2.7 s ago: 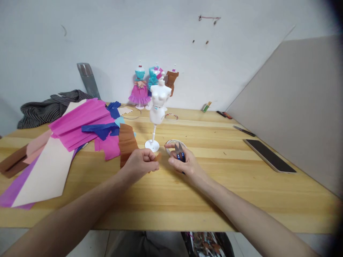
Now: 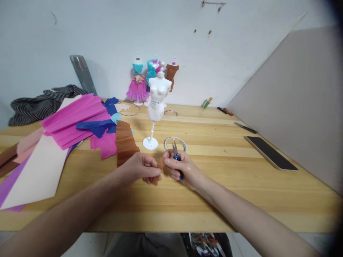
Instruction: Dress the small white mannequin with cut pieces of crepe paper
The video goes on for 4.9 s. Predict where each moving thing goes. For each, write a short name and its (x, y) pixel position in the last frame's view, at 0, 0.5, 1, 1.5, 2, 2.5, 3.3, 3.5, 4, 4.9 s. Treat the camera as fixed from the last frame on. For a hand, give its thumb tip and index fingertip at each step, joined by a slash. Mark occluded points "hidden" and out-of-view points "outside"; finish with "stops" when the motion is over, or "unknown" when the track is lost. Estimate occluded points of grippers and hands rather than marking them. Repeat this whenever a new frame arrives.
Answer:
small brown crepe paper strip: (159, 169) (151, 150) (154, 153) (147, 146) (147, 146) (148, 147) (149, 148) (149, 148) (148, 147) (145, 144)
blue thread snips: (177, 158) (169, 156) (170, 156) (167, 158) (166, 163) (164, 163) (163, 161) (163, 161) (166, 158) (162, 171)
left hand: (164, 171)/(160, 176) (156, 151)/(153, 153) (161, 160)/(158, 156) (154, 150)/(151, 149) (154, 151)/(151, 150) (154, 151)/(152, 151) (154, 152)/(153, 151) (154, 152)/(153, 152) (154, 151)/(152, 151) (153, 148)/(150, 146)
right hand: (163, 160)/(167, 161) (157, 161)/(159, 157) (158, 160)/(164, 162) (167, 151)/(162, 163) (162, 154)/(158, 165) (162, 155)/(159, 167) (161, 156)/(161, 168) (161, 155)/(161, 168) (163, 153)/(163, 165) (151, 153)/(155, 155)

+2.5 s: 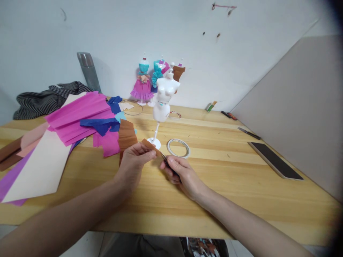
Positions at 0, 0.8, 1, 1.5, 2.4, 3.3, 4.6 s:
small brown crepe paper strip: (152, 148) (153, 149) (153, 149) (152, 148) (149, 145) (158, 122) (169, 74)
blue thread snips: (168, 164) (167, 163) (167, 163) (169, 160) (166, 172) stops
left hand: (158, 152)/(156, 151) (159, 153)/(156, 152) (158, 153)/(156, 152) (159, 152)/(156, 151) (158, 149)/(154, 146) (150, 120)/(145, 123) (157, 71)/(156, 74)
right hand: (166, 157)/(162, 168) (165, 157)/(164, 169) (165, 157)/(164, 169) (167, 154)/(166, 167) (155, 154)/(159, 156) (169, 124)/(175, 128) (183, 76)/(186, 82)

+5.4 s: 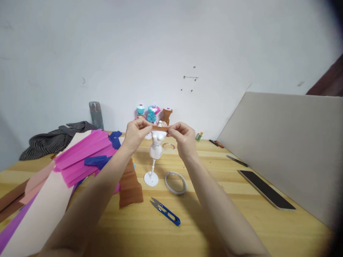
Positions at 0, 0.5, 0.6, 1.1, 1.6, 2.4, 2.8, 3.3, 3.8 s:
left hand: (154, 128)/(151, 129) (153, 128)/(151, 129) (153, 127)/(151, 129) (154, 127)/(153, 129) (157, 127)/(155, 129) (156, 125)/(153, 125) (162, 134)/(160, 130) (158, 137)/(160, 132) (156, 134)/(163, 130)

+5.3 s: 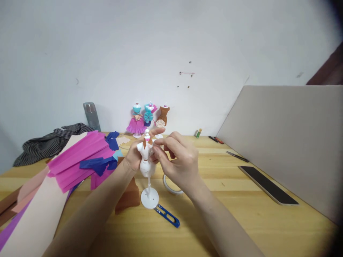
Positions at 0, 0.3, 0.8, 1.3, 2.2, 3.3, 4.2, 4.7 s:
small brown crepe paper strip: (147, 142) (151, 146) (151, 146) (153, 148) (156, 150) (161, 153) stops
small white mannequin on a stand: (147, 167) (150, 169) (151, 168) (152, 169) (153, 169) (153, 164) stops
left hand: (152, 134)/(160, 126) (155, 137)/(165, 129) (154, 137)/(163, 127) (155, 136)/(168, 130) (157, 139)/(162, 142) (158, 137)/(168, 130) (157, 135)/(165, 126) (160, 137)/(167, 128)
right hand: (158, 145)/(154, 147) (161, 145)/(156, 149) (161, 147)/(158, 153) (164, 145)/(166, 151) (166, 146)/(156, 150) (165, 147)/(166, 154) (165, 147)/(162, 149) (170, 148)/(172, 154)

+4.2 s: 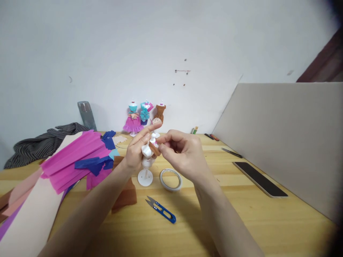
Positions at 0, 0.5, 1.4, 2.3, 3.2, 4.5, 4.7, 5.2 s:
small brown crepe paper strip: (154, 148) (156, 148) (142, 136) (148, 144) (152, 147) (153, 146) stops
small white mannequin on a stand: (148, 161) (149, 161) (146, 161) (150, 167) stops
left hand: (151, 133)/(160, 124) (154, 135)/(161, 125) (144, 128)/(157, 120) (150, 134)/(162, 124) (153, 135)/(164, 124) stops
right hand: (160, 145)/(156, 147) (164, 145)/(166, 152) (183, 130)/(194, 149) (159, 140)/(156, 134) (158, 141)/(164, 145) (157, 143)/(160, 147) (158, 145)/(158, 149) (162, 141)/(157, 143)

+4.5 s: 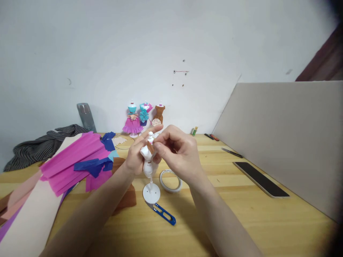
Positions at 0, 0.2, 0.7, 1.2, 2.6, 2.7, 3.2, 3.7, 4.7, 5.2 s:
small brown crepe paper strip: (151, 147) (149, 146) (150, 146) (151, 144) (148, 137) (151, 136) (159, 133) (160, 138) (148, 200) (151, 212)
blue thread snips: (162, 213) (162, 213) (162, 213) (162, 213) (162, 213) (162, 213) (162, 213) (162, 213) (172, 197) (167, 210)
small white mannequin on a stand: (150, 168) (149, 168) (150, 168) hidden (144, 171) (143, 172) (152, 170) (136, 169) (103, 235) (107, 242)
right hand: (155, 144)/(158, 148) (155, 147)/(156, 150) (160, 142)/(154, 144) (152, 148)/(160, 152) (157, 141)/(153, 132) (156, 143)/(152, 135) (160, 137)/(160, 136) (159, 138)/(164, 145) (170, 191)/(172, 195) (167, 214)/(160, 205)

